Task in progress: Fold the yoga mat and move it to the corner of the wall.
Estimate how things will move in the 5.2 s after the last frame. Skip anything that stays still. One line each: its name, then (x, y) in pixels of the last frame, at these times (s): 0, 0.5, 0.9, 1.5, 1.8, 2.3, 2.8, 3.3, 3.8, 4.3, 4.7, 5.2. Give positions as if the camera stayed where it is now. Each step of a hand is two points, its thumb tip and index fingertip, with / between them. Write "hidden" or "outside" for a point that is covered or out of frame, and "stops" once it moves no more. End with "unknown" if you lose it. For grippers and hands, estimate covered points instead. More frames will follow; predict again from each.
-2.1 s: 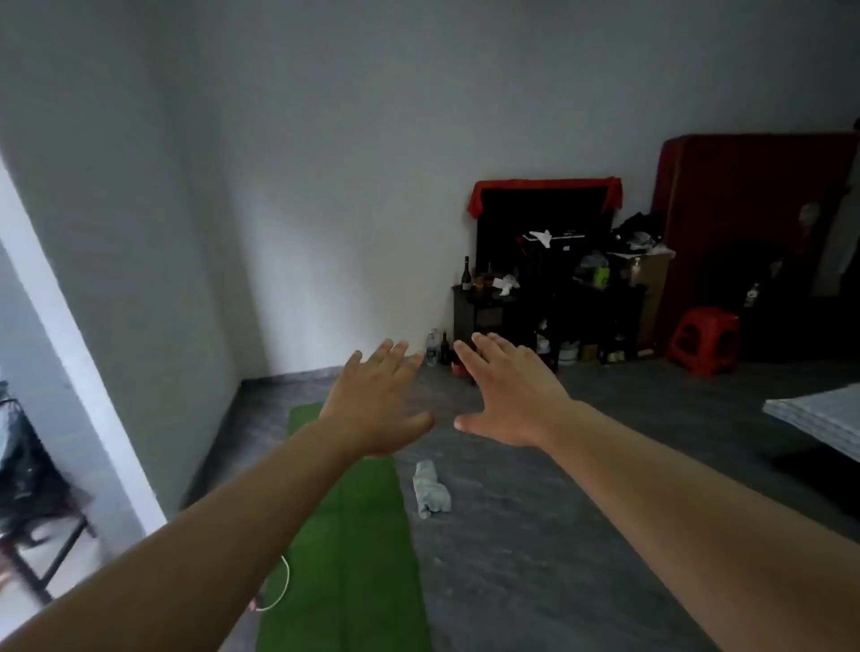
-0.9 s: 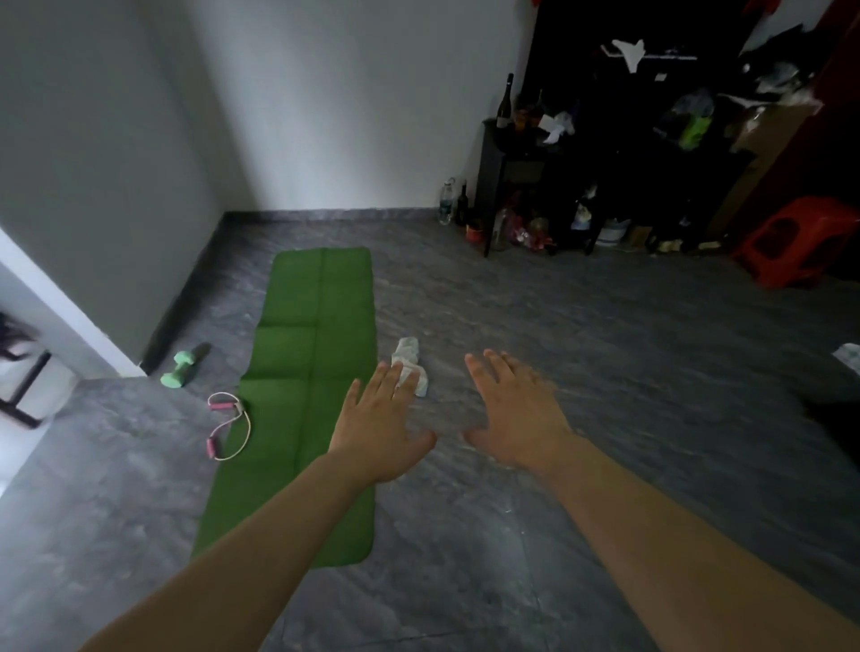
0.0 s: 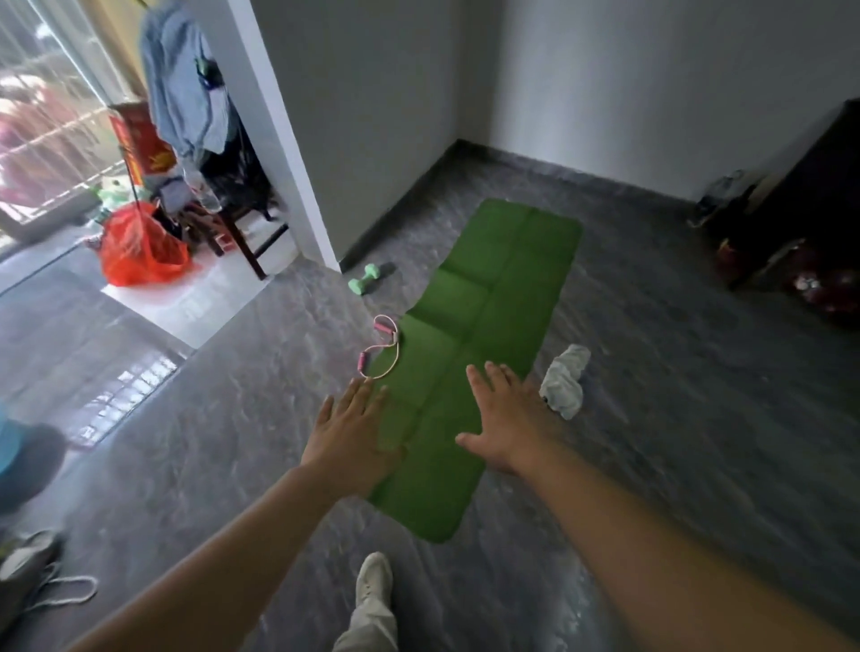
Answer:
green yoga mat: (468, 339) (468, 339) (468, 339) (468, 339) (468, 339) (468, 339) (468, 339) (468, 339) (468, 339) (391, 412) (395, 409) (402, 408)
left hand: (407, 442)/(384, 376) (374, 396)/(363, 342) (336, 403)/(325, 356) (290, 391)/(299, 359) (298, 428)/(305, 398) (311, 473)/(317, 441) (315, 463)/(336, 440) (314, 468)/(338, 441) (317, 458)/(332, 451) (322, 447)/(334, 445) (348, 422)/(348, 412) (370, 449)/(369, 422)
right hand: (455, 432)/(473, 357) (415, 393)/(439, 332) (391, 411)/(413, 359) (330, 401)/(358, 369) (331, 437)/(356, 406) (336, 482)/(359, 452) (353, 474)/(367, 447) (355, 490)/(369, 461) (342, 482)/(359, 454) (338, 453)/(342, 445) (345, 459)/(354, 450) (380, 451)/(391, 439)

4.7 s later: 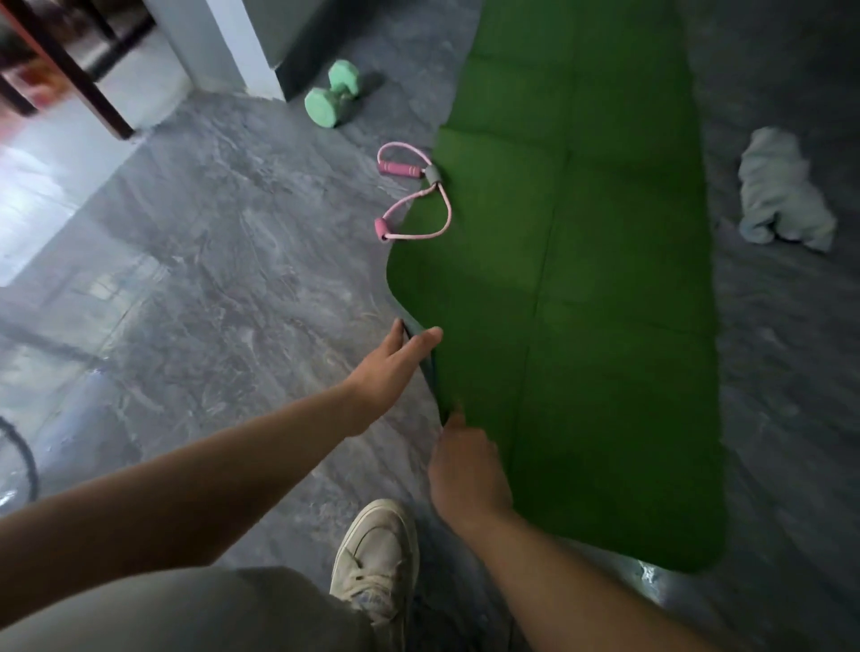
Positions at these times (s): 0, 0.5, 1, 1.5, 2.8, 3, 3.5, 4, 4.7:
green yoga mat: (564, 262) (571, 248) (575, 241) (583, 211) (582, 234) (581, 237) (597, 249) (614, 277) (611, 294)
left hand: (439, 326)/(412, 312) (523, 388)/(476, 325) (528, 440)/(501, 344) (553, 459)/(576, 325) (618, 470)/(628, 398) (611, 464)/(615, 394) (614, 514)/(597, 387) (616, 558)/(628, 442) (565, 552)/(594, 455)
right hand: (444, 435)/(455, 405) (546, 388)/(555, 352) (528, 382)/(523, 330) (583, 374)/(594, 298) (651, 427)/(649, 360) (643, 462)/(612, 379) (673, 448)/(665, 402) (703, 513)/(692, 466) (649, 535)/(643, 458)

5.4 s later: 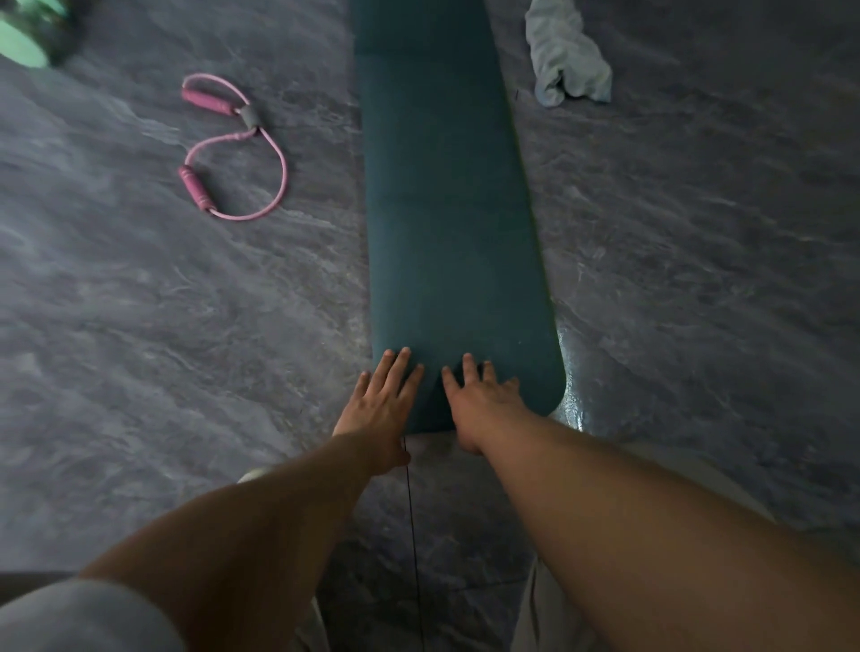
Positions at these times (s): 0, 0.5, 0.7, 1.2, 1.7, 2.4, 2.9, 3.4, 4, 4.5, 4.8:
green yoga mat: (450, 208) (447, 203) (450, 192) (451, 167) (456, 173) (438, 100) outside outside outside (479, 101) (465, 91)
left hand: (413, 452)/(416, 359) (390, 422)/(418, 363) (395, 419)/(426, 361) (417, 391)/(439, 328) (417, 417)/(436, 351) (352, 359)/(397, 292) (296, 253)/(379, 138) (284, 255)/(379, 86) (406, 398)/(494, 265) (407, 573)/(475, 424) (408, 500)/(477, 371)
right hand: (471, 434)/(449, 364) (458, 434)/(443, 355) (446, 441)/(442, 342) (475, 372)/(458, 324) (486, 405)/(460, 353) (473, 356)/(439, 293) (483, 254)/(436, 153) (512, 247)/(475, 118) (562, 370)/(507, 285) (593, 549)/(518, 474) (568, 499)/(510, 431)

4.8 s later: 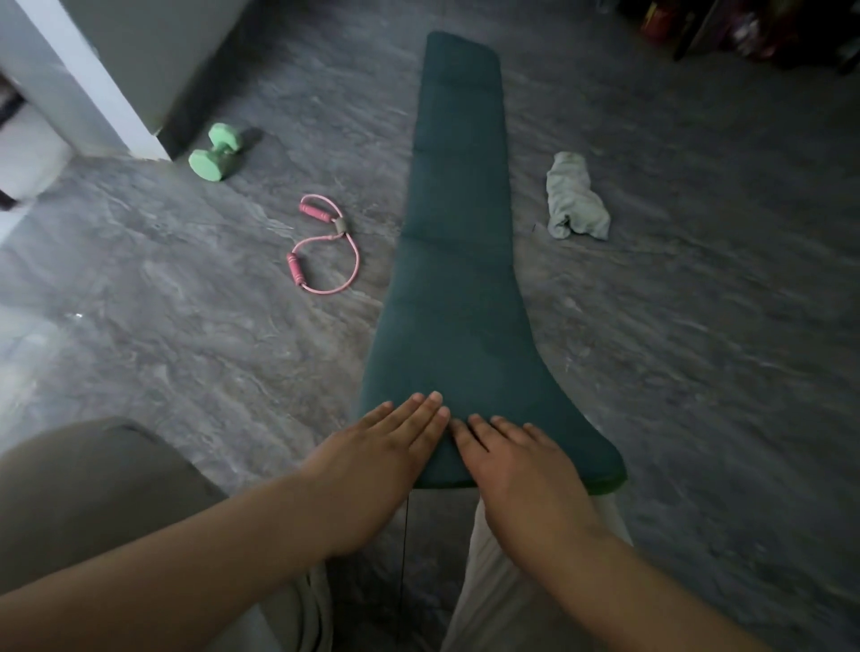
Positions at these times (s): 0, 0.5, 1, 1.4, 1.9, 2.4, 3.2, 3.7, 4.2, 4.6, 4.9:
green yoga mat: (460, 269) (453, 240) (446, 257) (448, 268) (444, 266) (443, 270) (447, 299) (453, 309) (458, 286) (454, 283) (451, 277)
left hand: (404, 463)/(449, 399) (399, 405)/(433, 348) (389, 388)/(412, 336) (399, 419)/(420, 379) (400, 416)/(411, 352) (400, 414)/(416, 368) (399, 459)/(419, 433) (417, 479)/(418, 416) (429, 405)/(426, 358) (408, 406)/(431, 365) (409, 404)/(433, 359)
right hand: (491, 480)/(467, 442) (475, 407)/(463, 352) (450, 378)/(451, 327) (462, 376)/(467, 332) (426, 414)/(427, 367) (443, 407)/(433, 366) (448, 457)/(434, 438) (444, 469)/(430, 405) (451, 416)/(464, 356) (459, 408)/(460, 356) (451, 414)/(458, 359)

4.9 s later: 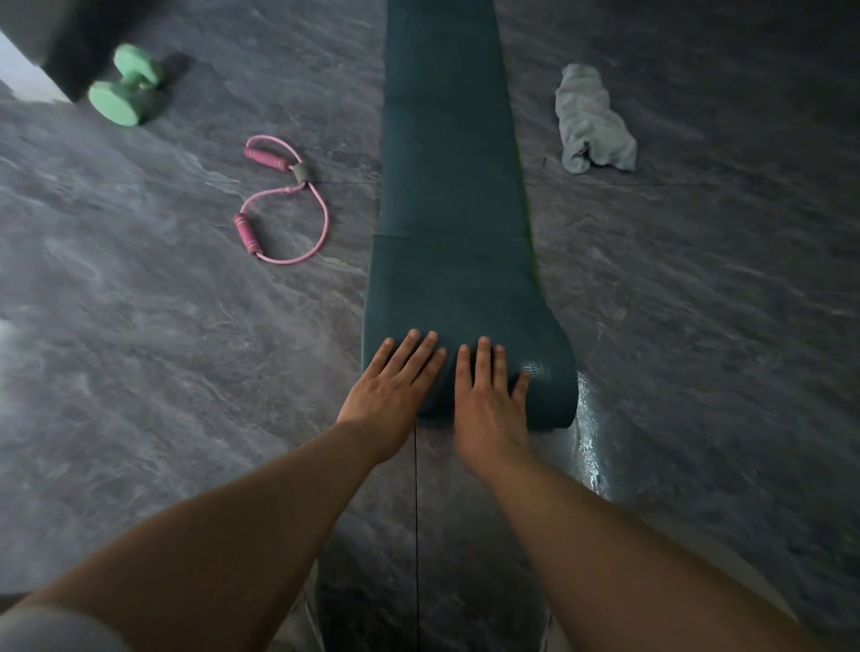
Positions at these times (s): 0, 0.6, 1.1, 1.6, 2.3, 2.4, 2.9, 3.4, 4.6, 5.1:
green yoga mat: (454, 229) (452, 240) (452, 236) (458, 243) (455, 243) (455, 246) (456, 246) (451, 241) (454, 239) (474, 234)
left hand: (409, 404)/(437, 344) (416, 434)/(434, 335) (431, 421)/(438, 344) (432, 420)/(426, 346) (425, 419)/(410, 353) (429, 426)/(412, 352) (397, 363)/(390, 331) (399, 373)/(380, 335) (376, 449)/(421, 382) (391, 468)/(426, 381)
right hand: (465, 413)/(471, 341) (470, 414)/(456, 348) (473, 409)/(456, 347) (479, 409)/(462, 345) (476, 414)/(454, 349) (475, 417)/(453, 351) (482, 421)/(453, 350) (473, 414)/(447, 350) (487, 468)/(462, 383) (501, 461)/(478, 441)

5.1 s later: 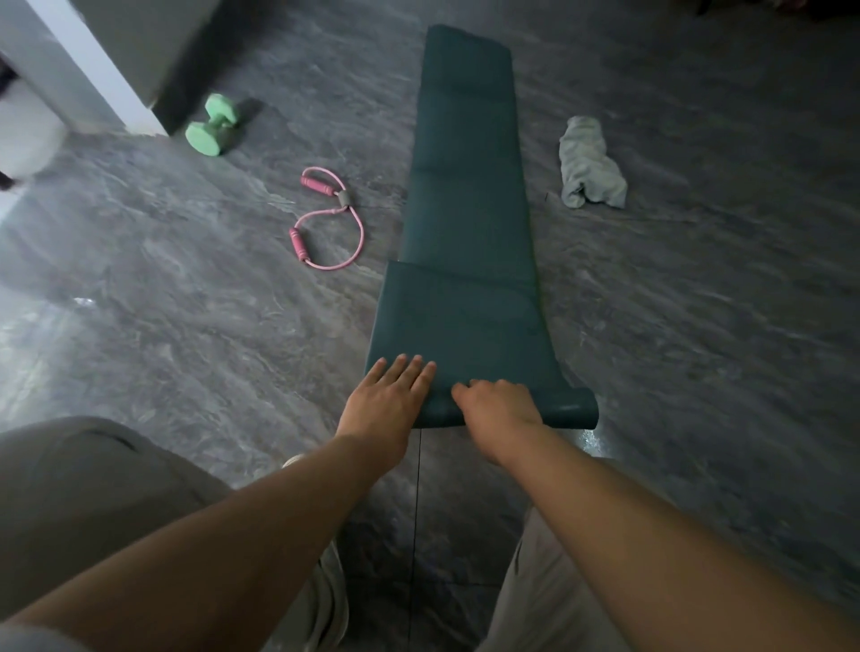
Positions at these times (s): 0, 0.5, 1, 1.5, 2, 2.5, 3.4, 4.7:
green yoga mat: (469, 249) (472, 256) (471, 245) (466, 279) (465, 299) (473, 261) (454, 198) (464, 157)
left hand: (402, 410)/(430, 349) (426, 437)/(449, 372) (431, 403)/(446, 329) (416, 485)/(441, 430) (409, 540)/(428, 499) (442, 388)/(457, 315) (436, 308)/(447, 240) (431, 202)/(447, 161)
right hand: (480, 409)/(465, 397) (481, 428)/(463, 412) (482, 394)/(480, 335) (483, 473)/(471, 455) (476, 511)/(467, 494) (487, 394)/(490, 342) (470, 315)/(480, 253) (480, 208)/(478, 187)

